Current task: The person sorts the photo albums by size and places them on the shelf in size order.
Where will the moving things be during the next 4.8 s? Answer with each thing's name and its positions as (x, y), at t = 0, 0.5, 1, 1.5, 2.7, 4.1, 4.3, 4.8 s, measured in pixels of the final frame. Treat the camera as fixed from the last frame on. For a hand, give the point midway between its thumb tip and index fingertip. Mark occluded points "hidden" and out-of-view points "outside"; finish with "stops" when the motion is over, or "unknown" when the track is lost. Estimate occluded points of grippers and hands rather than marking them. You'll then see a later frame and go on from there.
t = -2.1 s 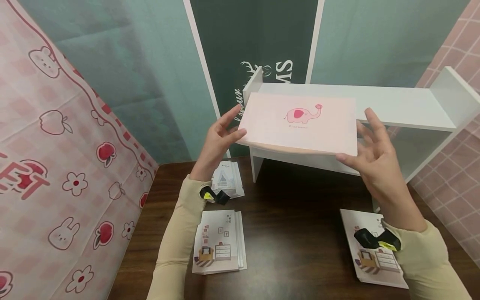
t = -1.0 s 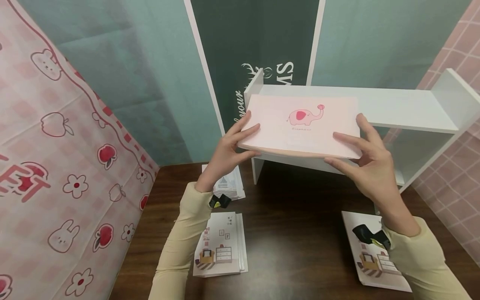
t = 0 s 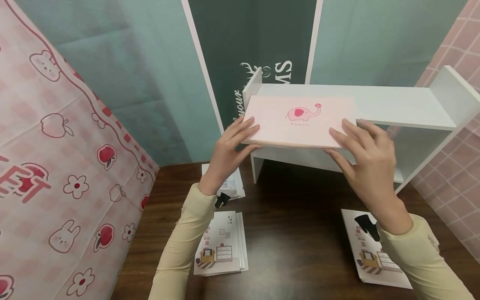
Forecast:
pink elephant photo albums: (299, 122) (299, 119) (299, 117) (298, 114) (298, 110) (298, 107) stops
left hand: (264, 137) (264, 134) (265, 132) (263, 127) (263, 122) (264, 120) stops
right hand: (337, 140) (332, 139) (334, 135) (332, 134) (331, 130) stops

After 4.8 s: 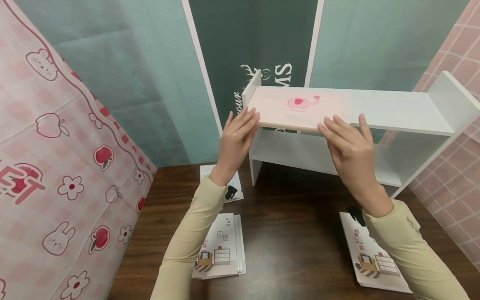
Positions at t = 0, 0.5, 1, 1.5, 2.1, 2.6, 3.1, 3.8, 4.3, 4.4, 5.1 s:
left hand: (264, 119) (263, 117) (264, 117) (264, 117) (264, 117) (266, 116) (267, 116) (265, 120) (261, 123) (261, 124) (258, 136)
right hand: (331, 130) (330, 129) (328, 131) (329, 131) (327, 132) (326, 132) (326, 131) (326, 134) (322, 141) (321, 142) (313, 151)

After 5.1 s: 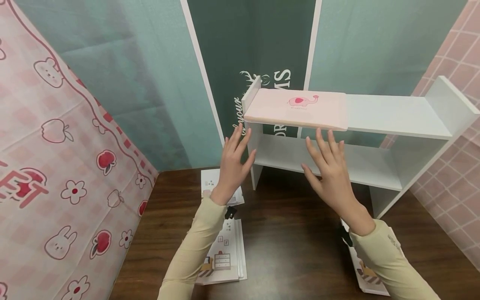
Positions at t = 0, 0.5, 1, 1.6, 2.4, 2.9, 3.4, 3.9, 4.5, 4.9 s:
left hand: (258, 139) (257, 148) (256, 154) (253, 159) (250, 166) (245, 169) (244, 174) (243, 176) (243, 180) (241, 183)
right hand: (312, 153) (308, 160) (307, 164) (305, 168) (298, 176) (290, 180) (289, 182) (286, 183) (283, 186) (281, 188)

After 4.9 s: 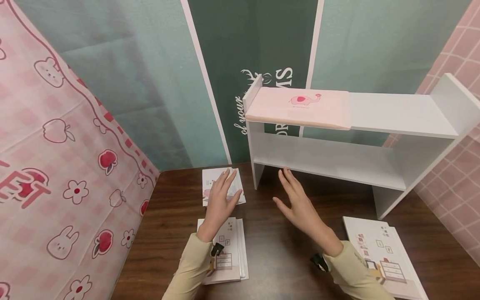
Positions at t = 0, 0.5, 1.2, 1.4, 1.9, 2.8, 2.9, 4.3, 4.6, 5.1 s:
left hand: (242, 182) (241, 186) (240, 191) (239, 192) (239, 196) (237, 201) (236, 203) (230, 210) (229, 212) (222, 221)
right hand: (283, 187) (279, 190) (276, 194) (275, 196) (274, 199) (272, 204) (271, 204) (264, 214) (263, 217) (260, 222)

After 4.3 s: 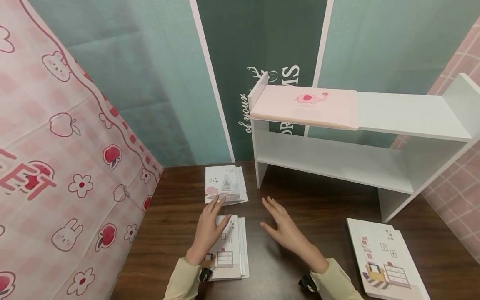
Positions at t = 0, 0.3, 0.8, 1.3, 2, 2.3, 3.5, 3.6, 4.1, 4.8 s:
left hand: (232, 209) (231, 210) (224, 219) (215, 224) (207, 235) (208, 242) (210, 248) stops
right hand: (266, 214) (265, 216) (262, 221) (260, 229) (257, 239) (256, 242) (255, 244) stops

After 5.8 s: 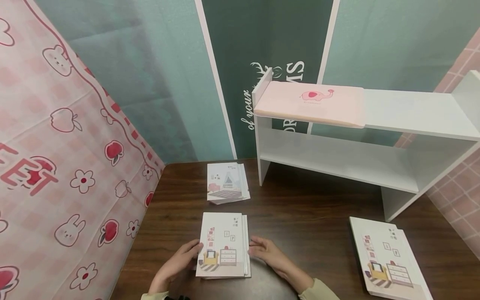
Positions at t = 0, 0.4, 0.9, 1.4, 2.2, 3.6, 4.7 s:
stack of medium white room-illustration albums: (223, 244) (224, 243) (226, 239) (228, 238) (230, 235) (241, 224) (254, 215)
left hand: (207, 246) (206, 247) (207, 244) (210, 243) (213, 240) (223, 229) (235, 222)
right hand: (255, 248) (251, 249) (252, 248) (254, 247) (256, 243) (268, 234) (280, 227)

